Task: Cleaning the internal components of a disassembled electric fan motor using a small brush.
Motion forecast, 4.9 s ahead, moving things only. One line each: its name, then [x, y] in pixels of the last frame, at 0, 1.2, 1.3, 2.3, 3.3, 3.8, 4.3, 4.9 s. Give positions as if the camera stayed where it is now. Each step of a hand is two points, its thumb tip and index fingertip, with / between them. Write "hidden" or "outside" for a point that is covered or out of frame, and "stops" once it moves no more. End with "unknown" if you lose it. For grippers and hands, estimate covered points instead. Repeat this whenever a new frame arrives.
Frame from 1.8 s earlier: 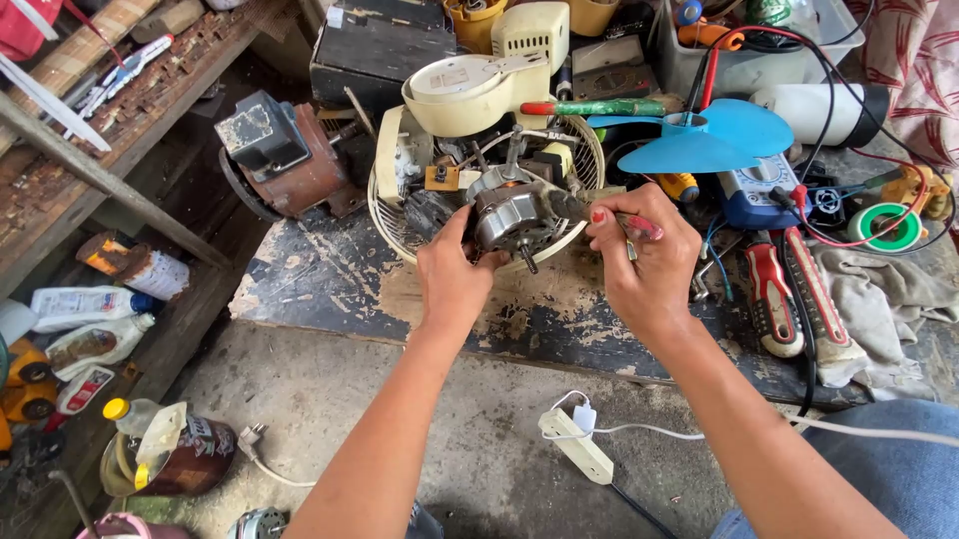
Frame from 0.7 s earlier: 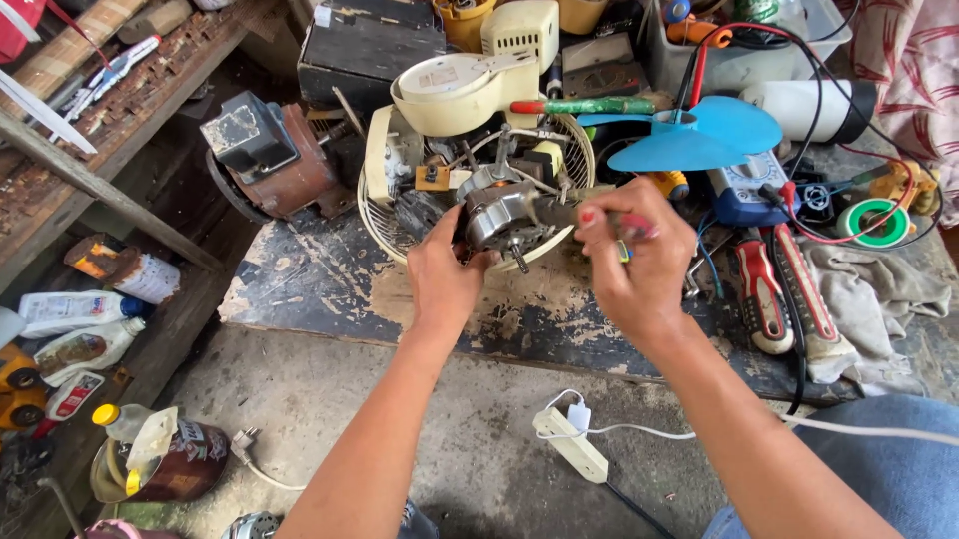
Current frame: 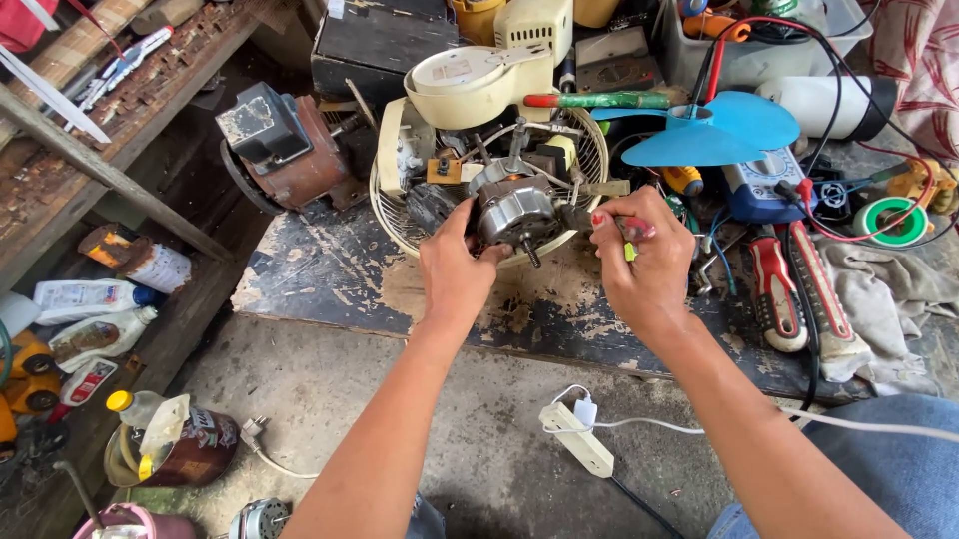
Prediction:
right hand: [608, 205]/[601, 217] [616, 204]/[602, 215] [596, 213]/[591, 226] [604, 206]/[593, 219] [605, 206]/[594, 222] [616, 201]/[605, 212] [612, 207]/[599, 217] [593, 217]/[586, 227]

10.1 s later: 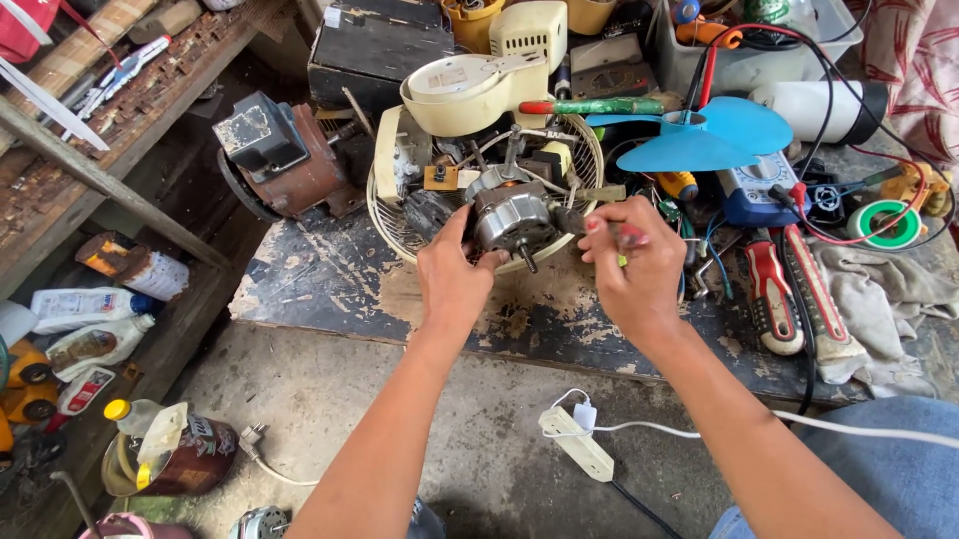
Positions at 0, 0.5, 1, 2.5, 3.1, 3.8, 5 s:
small paintbrush with red-tipped handle: [599, 228] [605, 223] [603, 226] [615, 209] [618, 200] [627, 207] [629, 197]
right hand: [595, 214]/[593, 225] [615, 209]/[604, 218] [615, 216]/[604, 223] [636, 200]/[618, 204] [651, 189]/[643, 191] [662, 195]/[658, 199] [663, 185]/[655, 187]

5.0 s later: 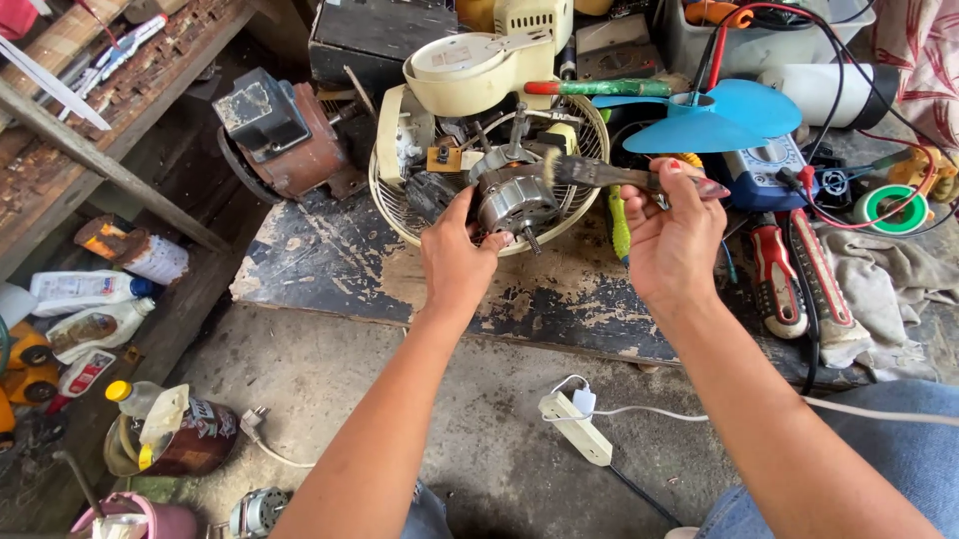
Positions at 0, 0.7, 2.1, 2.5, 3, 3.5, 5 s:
right hand: [667, 166]/[659, 168] [658, 178]/[648, 183] [653, 179]/[645, 184] [671, 165]/[660, 170] [657, 166]/[649, 172] stops

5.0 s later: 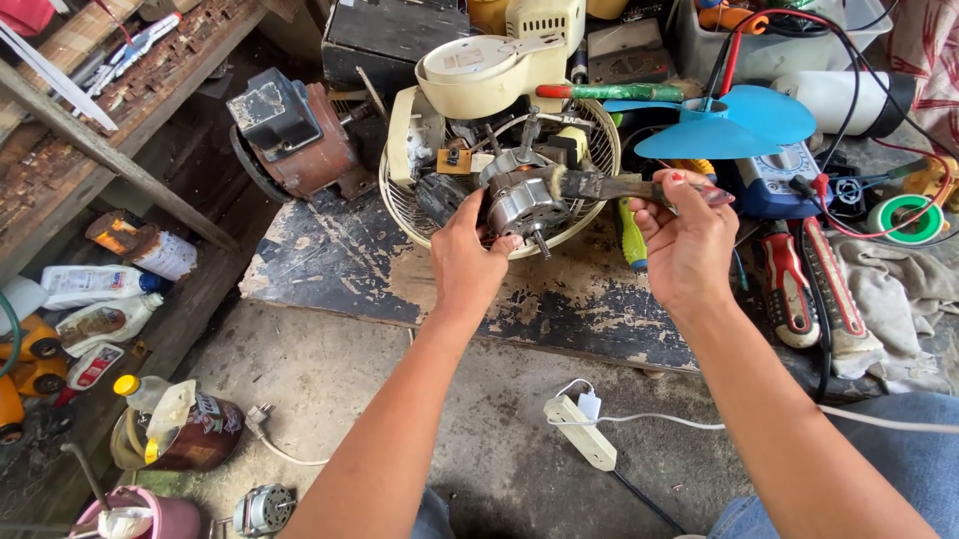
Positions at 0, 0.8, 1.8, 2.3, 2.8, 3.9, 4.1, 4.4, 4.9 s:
small paintbrush with red-tipped handle: [637, 189] [647, 180] [642, 170] [658, 185] [652, 191] [646, 182] [626, 203] [638, 199] [626, 209]
right hand: [671, 175]/[662, 180] [684, 169]/[673, 171] [675, 162]/[670, 162] [690, 175]/[686, 177] [689, 182]/[683, 184] [687, 169]/[679, 171] [660, 188]/[653, 191] [675, 179]/[670, 182] [655, 188]/[649, 190]

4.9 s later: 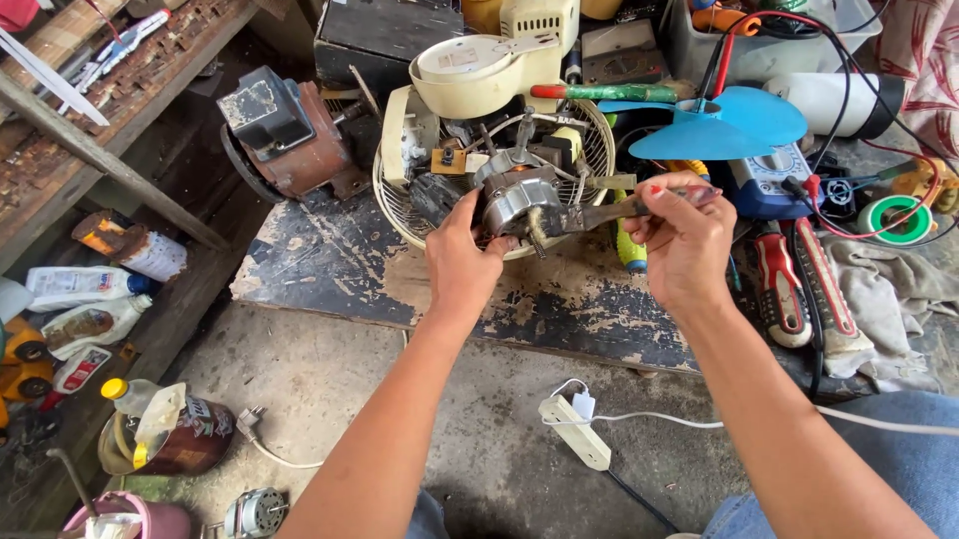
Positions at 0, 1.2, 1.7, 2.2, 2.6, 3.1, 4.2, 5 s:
small paintbrush with red-tipped handle: [622, 210] [626, 187] [630, 192] [634, 190] [630, 187] [625, 185] [634, 195] [636, 184]
right hand: [650, 189]/[644, 191] [660, 174]/[657, 177] [662, 181]/[660, 186] [668, 179]/[668, 184] [659, 174]/[657, 178] [654, 173]/[654, 178] [666, 184]/[669, 189] [670, 170]/[672, 176]

